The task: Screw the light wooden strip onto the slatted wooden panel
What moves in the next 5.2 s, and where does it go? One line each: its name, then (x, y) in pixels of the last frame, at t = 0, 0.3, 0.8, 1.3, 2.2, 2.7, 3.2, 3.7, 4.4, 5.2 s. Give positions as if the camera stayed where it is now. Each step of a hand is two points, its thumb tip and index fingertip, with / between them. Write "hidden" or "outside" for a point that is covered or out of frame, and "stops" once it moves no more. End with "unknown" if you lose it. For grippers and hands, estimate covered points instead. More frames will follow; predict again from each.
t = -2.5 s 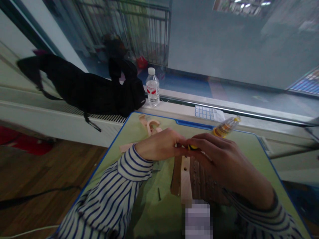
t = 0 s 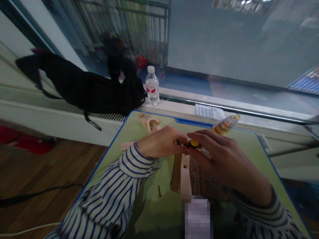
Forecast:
left hand: (193, 153)/(191, 153) (193, 151)/(188, 153) (193, 151)/(190, 153) (192, 151)/(189, 152) (188, 142)/(197, 136) (186, 144)/(195, 142) (183, 152)/(189, 136) (180, 211)/(183, 159) (182, 225)/(185, 161) (178, 177)/(181, 155)

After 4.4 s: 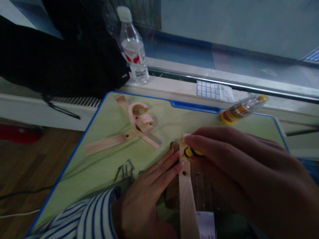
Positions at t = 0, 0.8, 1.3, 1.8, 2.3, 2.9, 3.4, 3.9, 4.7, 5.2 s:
yellow and black screwdriver: (192, 152) (196, 150) (198, 147) (197, 147) (198, 146) (198, 151) (196, 149) (202, 154) (199, 149) (199, 151)
left hand: outside/(185, 165) (174, 195)/(178, 158) (190, 155)/(194, 139) (196, 154)/(191, 152) (194, 154)/(189, 150) (196, 156)/(189, 152) (195, 157)/(189, 155) (197, 157)/(190, 153) (194, 154)/(186, 152) (195, 157)/(191, 156)
right hand: (208, 167)/(189, 145) (201, 159)/(187, 145) (199, 163)/(187, 146) (197, 162)/(188, 146) (196, 159)/(189, 144) (197, 167)/(184, 149) (191, 163)/(187, 149) (198, 168)/(185, 150) (191, 166)/(186, 149) (196, 165)/(188, 151)

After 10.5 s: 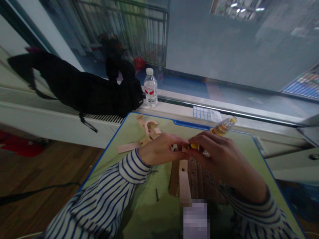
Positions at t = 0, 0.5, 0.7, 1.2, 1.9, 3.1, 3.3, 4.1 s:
right hand: (190, 151)/(190, 148) (192, 153)/(185, 146) (189, 153)/(187, 147) (190, 153)/(178, 142) (187, 153)/(181, 143) (190, 153)/(181, 143) (188, 152)/(186, 145) (189, 153)/(183, 145)

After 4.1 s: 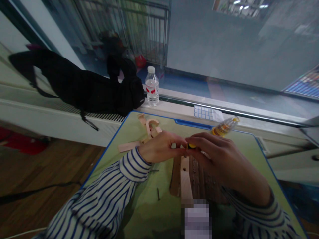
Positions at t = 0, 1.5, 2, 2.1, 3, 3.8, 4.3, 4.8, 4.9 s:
right hand: (191, 153)/(185, 145) (189, 154)/(186, 144) (190, 152)/(191, 147) (189, 152)/(191, 147) (189, 152)/(190, 148) (189, 154)/(191, 150) (192, 155)/(184, 144) (190, 154)/(191, 147) (190, 153)/(191, 147)

